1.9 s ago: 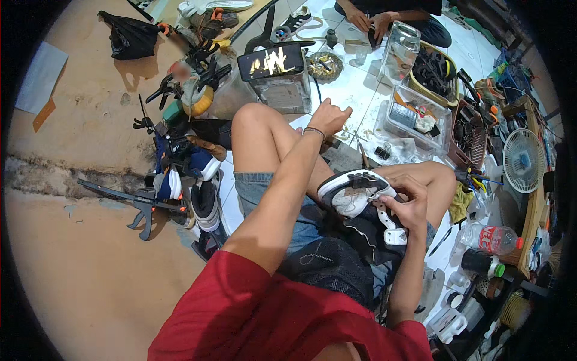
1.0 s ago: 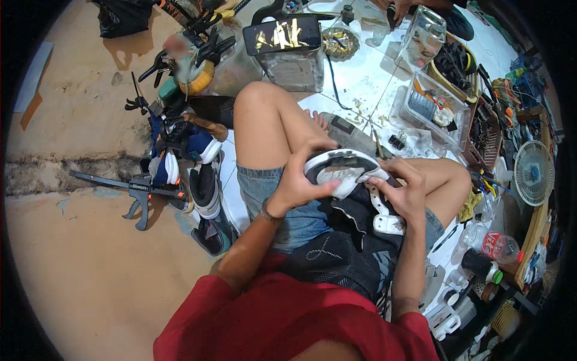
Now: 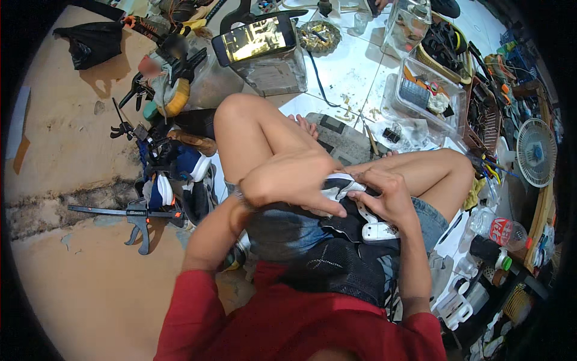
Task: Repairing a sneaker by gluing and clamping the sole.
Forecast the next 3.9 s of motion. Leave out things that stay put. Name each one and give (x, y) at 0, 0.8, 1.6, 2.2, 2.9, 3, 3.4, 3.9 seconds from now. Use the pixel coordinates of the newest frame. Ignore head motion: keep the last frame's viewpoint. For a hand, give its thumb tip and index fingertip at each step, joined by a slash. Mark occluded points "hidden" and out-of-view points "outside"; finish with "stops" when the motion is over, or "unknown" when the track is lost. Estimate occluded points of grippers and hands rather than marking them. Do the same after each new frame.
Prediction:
black binder clip: (391, 135) (391, 135) (391, 135) (402, 134) (408, 139) (413, 143) (399, 176) hidden
left hand: (334, 213)/(337, 174) (338, 181)/(331, 175) (335, 188)/(333, 173) (328, 191)/(332, 171) (328, 197)/(328, 172) (329, 197)/(327, 169) (316, 220)/(323, 173) (328, 198)/(319, 173)
right hand: (354, 195)/(358, 180) (355, 186)/(364, 171) (387, 125)/(394, 130) (390, 124)/(393, 128) (399, 128)/(396, 125) (400, 130)/(398, 128) (372, 187)/(375, 167) (356, 209)/(366, 174)

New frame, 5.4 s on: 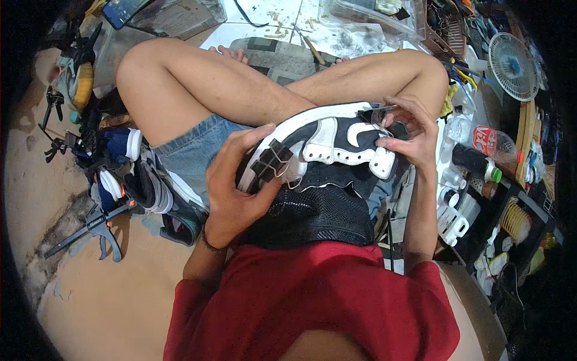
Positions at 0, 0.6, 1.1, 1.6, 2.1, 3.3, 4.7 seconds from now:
black and white high-top sneaker: (325, 146) (317, 145) (317, 143) (339, 156) (345, 157) (314, 142) (295, 150)
black binder clip: (379, 117) (337, 137) (334, 127) (370, 120) (378, 126) hidden hidden
left hand: (274, 167)/(267, 130) (286, 177)/(278, 133) (289, 173)/(285, 127) (325, 218)/(326, 126) (330, 207)/(336, 123) (266, 167)/(262, 117) (288, 137)/(264, 116)
right hand: (375, 145)/(386, 101) (353, 162)/(370, 126) (346, 151)/(361, 116) (432, 156)/(399, 83) (500, 182)/(418, 111) (337, 133)/(333, 102) (313, 149)/(304, 110)

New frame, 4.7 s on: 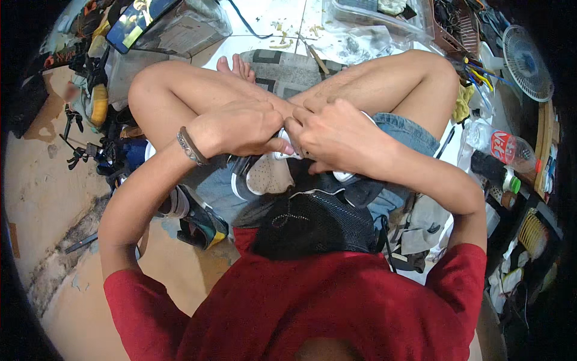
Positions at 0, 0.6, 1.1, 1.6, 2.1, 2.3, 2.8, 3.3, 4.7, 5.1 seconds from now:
black and white high-top sneaker: (298, 164) (297, 166) (314, 154) (337, 155) (311, 164) (310, 155) (304, 175) (303, 165) (323, 144) (328, 146)
left hand: (289, 153)/(267, 131) (286, 166)/(267, 132) (286, 158)/(272, 134) (322, 156)/(335, 145) (233, 211)/(244, 197) (262, 191)/(251, 175) (297, 172)/(271, 146) (288, 157)/(268, 136) (287, 137)/(270, 120) (290, 136)/(281, 120)
right hand: (317, 163)/(306, 125) (317, 149)/(311, 134) (318, 137)/(310, 123) (306, 127)/(299, 117) (313, 161)/(301, 122) (313, 141)/(307, 118) (313, 135)/(317, 133) (311, 144)/(307, 121) (455, 8)/(459, 12) outside

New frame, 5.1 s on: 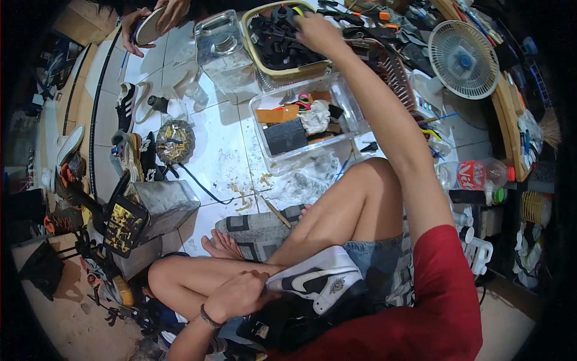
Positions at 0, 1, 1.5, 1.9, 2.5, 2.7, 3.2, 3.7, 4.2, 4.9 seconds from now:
small black bar clamp: hidden hidden hidden hidden (429, 15) (466, 120) (383, 224) stops
small black rubber pad: (334, 111) (334, 111) (334, 111) (334, 111) (334, 111) (334, 111) (334, 111) (338, 109) (336, 204) (299, 180)
left hand: (280, 293)/(269, 280) (284, 294)/(273, 285) (283, 294)/(271, 286) (284, 292)/(274, 280) (286, 285)/(282, 263) (285, 288)/(280, 270) (287, 296)/(269, 277) (285, 287)/(278, 278) (288, 285)/(278, 275) (288, 302)/(278, 281)
right hand: (299, 34)/(298, 23) (328, 9)/(337, 5) (308, 40)/(314, 34) (309, 25)/(319, 18) (449, 8)/outside (467, 111)/(447, 93) (402, 193)/(406, 165) (335, 106)/(339, 93) (358, 182)/(326, 167) (302, 183)/(305, 160)

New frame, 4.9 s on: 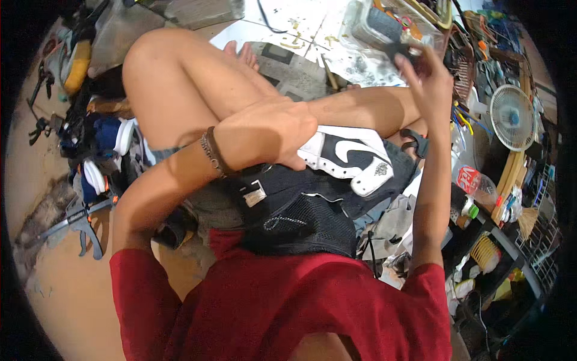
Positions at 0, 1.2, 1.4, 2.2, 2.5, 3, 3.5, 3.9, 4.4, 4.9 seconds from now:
black and white high-top sneaker: (332, 161) (361, 178) (359, 188) (403, 217) (381, 217) (381, 210) (379, 198) (385, 191) (388, 196) (390, 196)
small black bar clamp: (417, 144) (472, 193) (488, 198) (453, 260) (408, 219) (408, 202) (405, 190) (404, 189) (416, 200) (418, 196)
left hand: (293, 163)/(293, 133) (318, 169)/(313, 143) (318, 177)/(320, 147) (380, 198)/(377, 179) (386, 204)/(388, 185) (381, 198)/(386, 179) (373, 180)/(371, 164) (376, 207)/(381, 174) (380, 205)/(385, 176) (377, 206)/(386, 176)
right hand: (396, 59)/(407, 49) (486, 191)/(488, 193) (489, 204)/(492, 213) (483, 254)/(472, 247) (427, 197)/(423, 203) (424, 168)/(419, 175) (417, 155)/(413, 164) (416, 155)/(411, 164) (415, 198)/(418, 191) (425, 192)/(418, 194)

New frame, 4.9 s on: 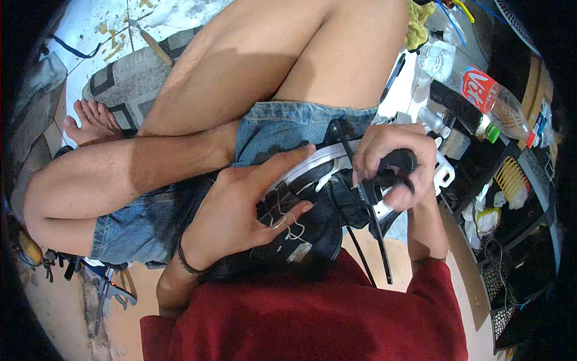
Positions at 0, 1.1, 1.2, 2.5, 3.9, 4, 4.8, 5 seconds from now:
black and white high-top sneaker: (323, 185) (324, 182) (324, 182) (322, 181) (332, 193) (329, 189) (327, 195) (333, 195)
small black bar clamp: (371, 185) (364, 177) (364, 177) (353, 167) (354, 177) (358, 174) (367, 190) (387, 193)
left hand: (303, 208)/(309, 151) (299, 205)/(306, 150) (299, 205)/(307, 151) (300, 203)/(304, 146) (293, 261)/(326, 155) (294, 248)/(332, 151) (299, 212)/(331, 161) (300, 208)/(331, 161)
right hand: (373, 196)/(375, 173) (369, 166)/(366, 152) (368, 169)/(366, 153) (359, 152)/(359, 143) (369, 177)/(370, 141) (372, 184)/(377, 130) (382, 160)/(370, 176) (407, 165)/(391, 168)

